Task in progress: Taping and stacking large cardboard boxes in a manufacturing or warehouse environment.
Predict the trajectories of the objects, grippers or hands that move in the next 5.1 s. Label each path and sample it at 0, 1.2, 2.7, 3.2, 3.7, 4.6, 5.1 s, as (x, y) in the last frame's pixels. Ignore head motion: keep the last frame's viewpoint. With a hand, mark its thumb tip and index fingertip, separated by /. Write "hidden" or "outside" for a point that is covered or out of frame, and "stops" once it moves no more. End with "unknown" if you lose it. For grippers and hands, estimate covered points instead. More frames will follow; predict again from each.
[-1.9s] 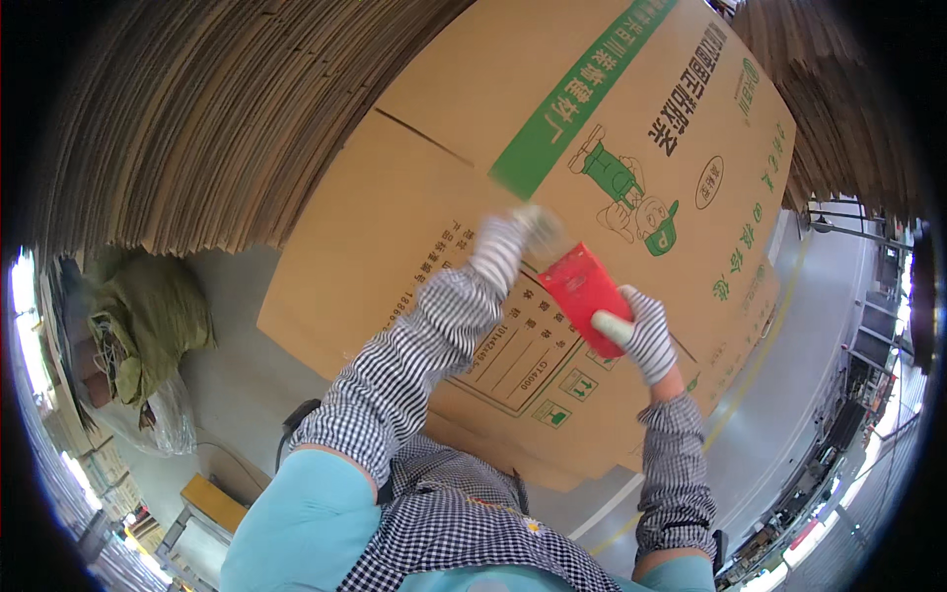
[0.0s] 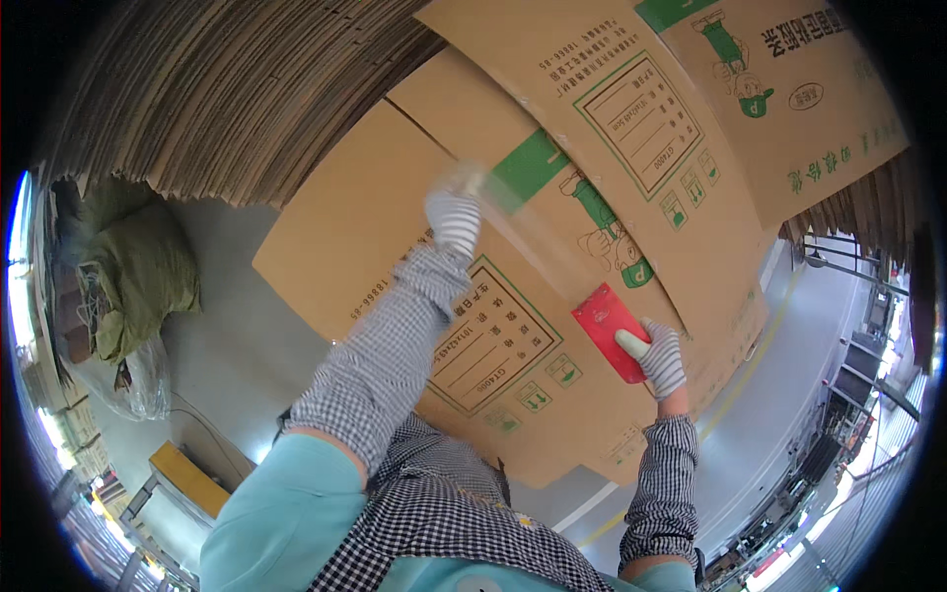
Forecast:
red tape dispenser: (613, 333) (661, 432) hidden (95, 424) (421, 466) (481, 552) (433, 525)
flattened cardboard box with green print: (703, 104) (683, 171) outside hidden hidden hidden hidden
flattened cardboard box with green print: (718, 363) (718, 363) (718, 363) (718, 363) (718, 363) (718, 363) (627, 401)
left hand: (478, 173)/(482, 175) (578, 154)/(559, 166) (380, 516)/(364, 464) unknown
right hand: (617, 334)/(627, 330) (668, 434)/(661, 440) (608, 491)/(594, 461) unknown

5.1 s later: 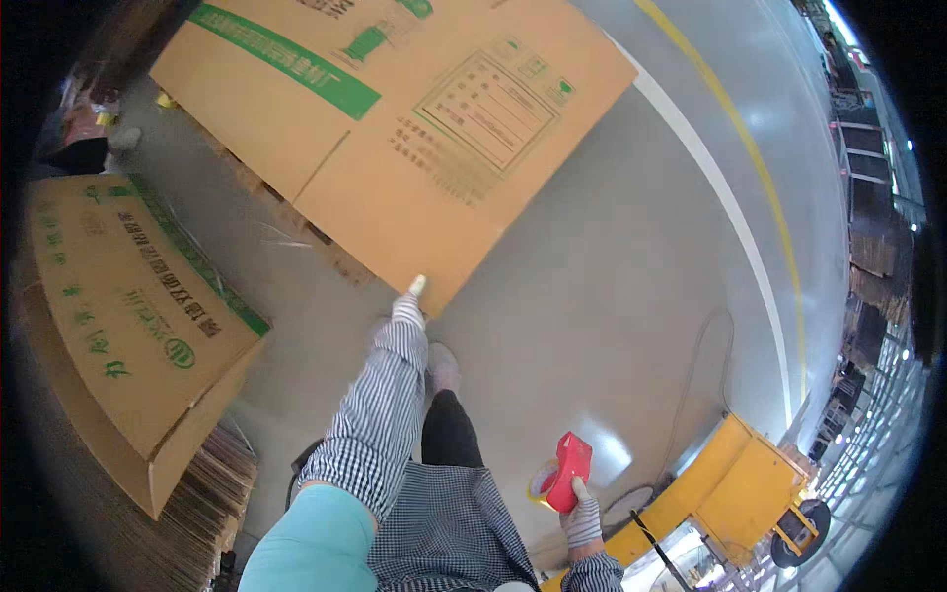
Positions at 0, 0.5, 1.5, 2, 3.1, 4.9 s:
red tape dispenser: (564, 474) hidden hidden hidden outside (258, 433)
flattened cardboard box with green print: (392, 104) (225, 11) hidden hidden hidden (136, 419)
left hand: (416, 276)/(425, 286) (294, 554)/(296, 509) unknown
right hand: (577, 481)/(572, 468) (543, 292)/(514, 265) unknown

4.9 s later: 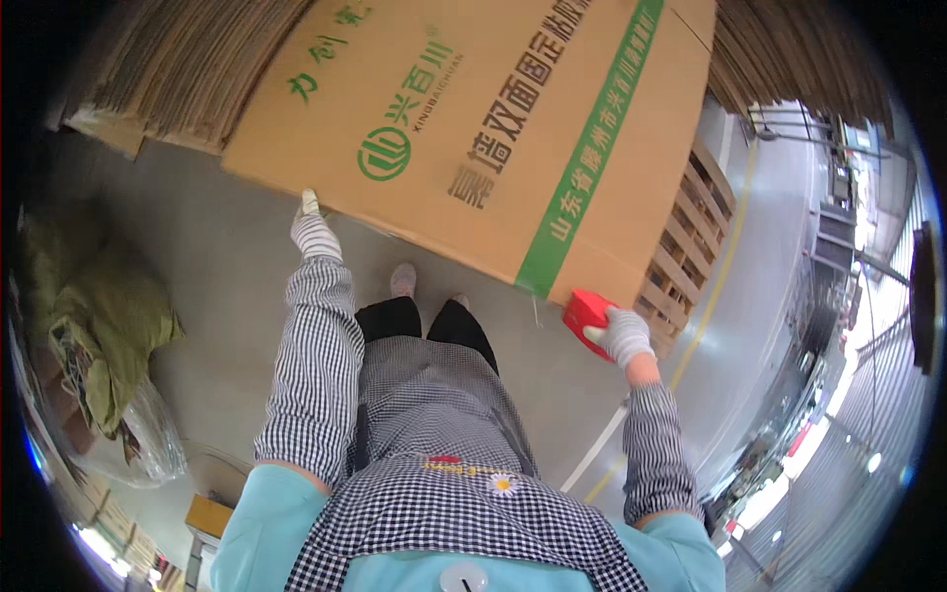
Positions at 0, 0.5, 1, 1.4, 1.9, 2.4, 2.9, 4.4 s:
red tape dispenser: (589, 320) (590, 264) (586, 251) (614, 365) (609, 390) (578, 409) (572, 437) (585, 391)
flattened cardboard box with green print: (503, 126) (527, 88) (527, 88) (527, 88) (590, 81) (523, 49) (562, 77) (530, 48)
left hand: (286, 195)/(297, 200) (373, 176)/(333, 176) (575, 337)/(568, 333) (393, 248)/(398, 245) (371, 224)/(376, 206) (344, 198)/(366, 191) (349, 176)/(363, 180) (324, 182)/(344, 183)
right hand: (578, 323)/(601, 312) (586, 271)/(594, 268) (604, 270)/(607, 268) (633, 366)/(617, 354) (625, 388)/(605, 370) (600, 427)/(584, 407) (585, 449)/(573, 429) (601, 403)/(585, 384)

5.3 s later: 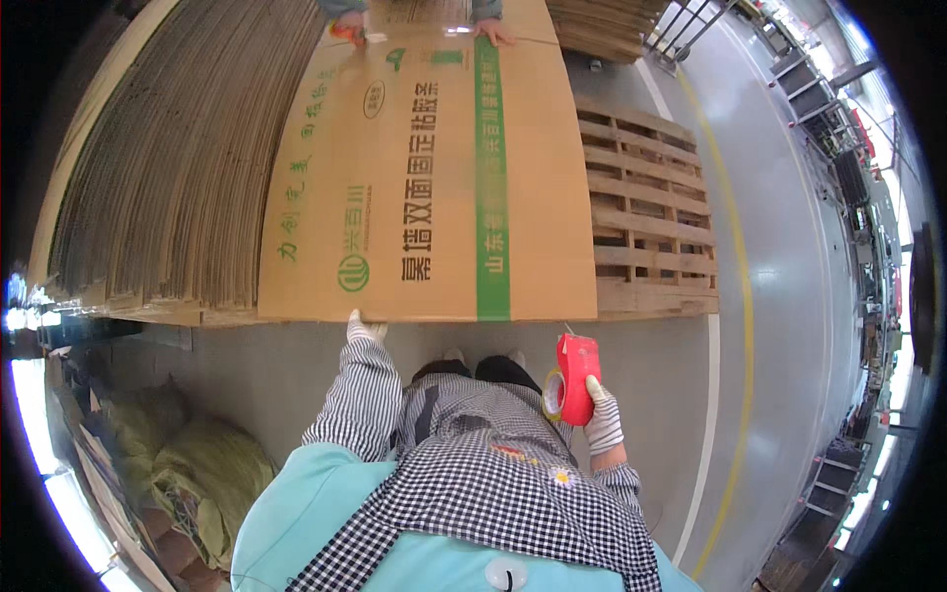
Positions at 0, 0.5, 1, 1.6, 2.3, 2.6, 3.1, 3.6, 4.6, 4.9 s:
red tape dispenser: (574, 379) (618, 390) (690, 357) (748, 323) (622, 211) (593, 198) (466, 165) (435, 148) (556, 141) (600, 138)
flattened cardboard box with green print: (422, 163) (421, 154) (301, 126) (444, 156) (445, 189) (451, 187) (418, 156) (418, 156) (418, 156) (452, 131)
left hand: (355, 311)/(370, 308) (443, 314)/(424, 303) (291, 373)/(312, 339) (440, 286)/(442, 257) (536, 344)/(549, 329) (469, 321)/(464, 306) (404, 185)/(430, 195) (391, 146)/(399, 153) (358, 165)/(364, 167) (329, 268)/(311, 275)
right hand: (595, 378)/(577, 375) (635, 388)/(619, 380) (712, 358)/(696, 347) (765, 331)/(757, 319) (643, 201)/(630, 205) (608, 183)/(598, 192) (481, 151)/(474, 161) (442, 140)/(451, 143) (533, 161)/(540, 155) (556, 160)/(564, 159)

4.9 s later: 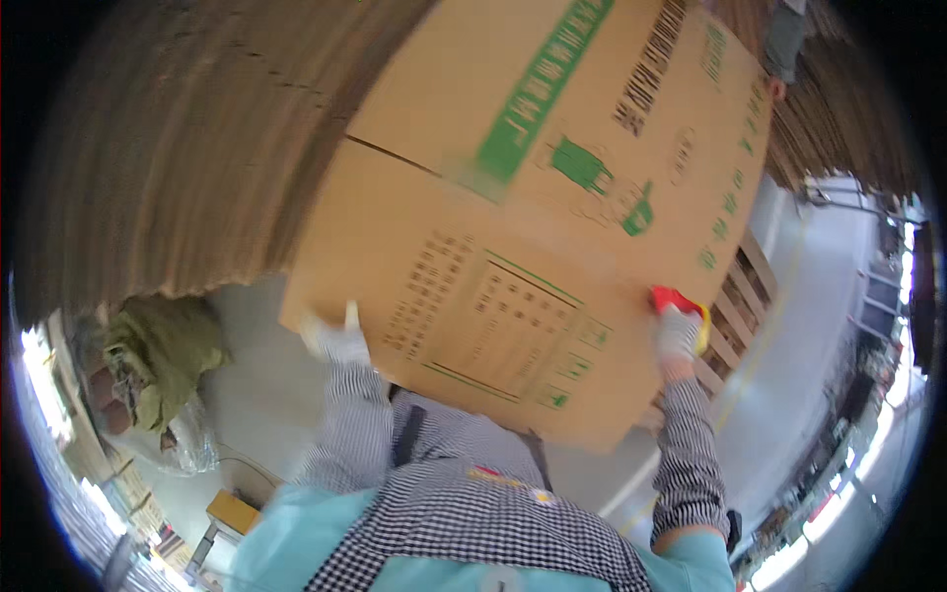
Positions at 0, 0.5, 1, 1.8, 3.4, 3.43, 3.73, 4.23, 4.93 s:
red tape dispenser: (679, 311) (673, 446) (635, 434) (559, 405) hidden hidden hidden hidden hidden
flattened cardboard box with green print: (547, 207) (389, 229) hidden hidden hidden hidden hidden hidden hidden
white plastic strapping strips: hidden hidden hidden hidden (321, 198) (321, 198) (321, 198) (400, 206) (485, 219)
left hand: (319, 317)/(294, 313) (374, 463)/(355, 440) outside unknown
right hand: (625, 296)/(632, 297) (685, 464)/(691, 450) (591, 444)/(593, 423) (552, 444)/(554, 435) (448, 442)/(453, 437) (457, 442)/(461, 438) (449, 435)/(451, 433) (467, 402)/(472, 402) (513, 342)/(524, 344)

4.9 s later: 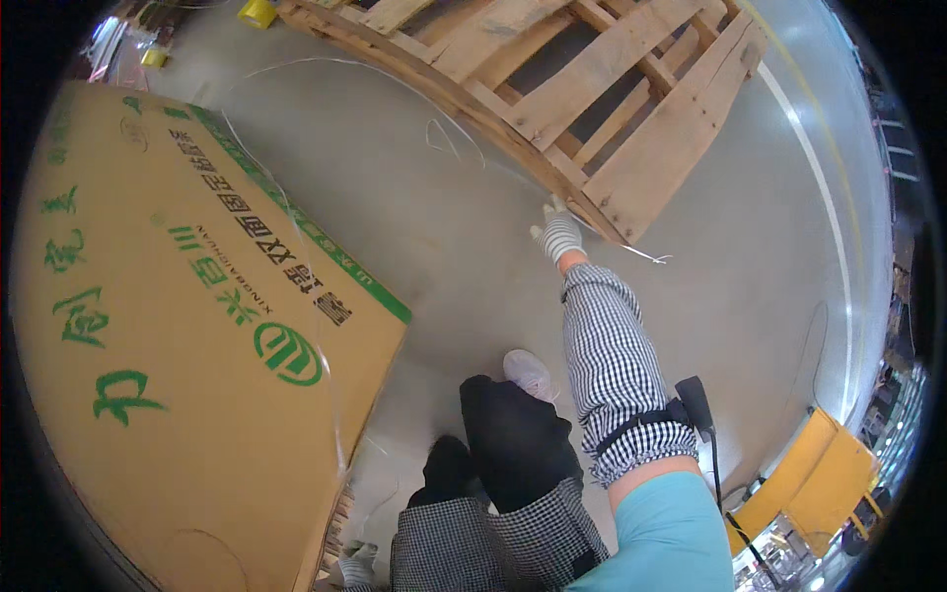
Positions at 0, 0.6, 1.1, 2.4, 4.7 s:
white plastic strapping strips: (303, 237) (278, 251) (290, 254) hidden hidden
left hand: (371, 547)/(365, 545) (346, 544)/(347, 538) (360, 540)/(363, 538) unknown
right hand: (533, 230)/(546, 205) (494, 370)/(494, 337) (476, 204)/(480, 172) unknown

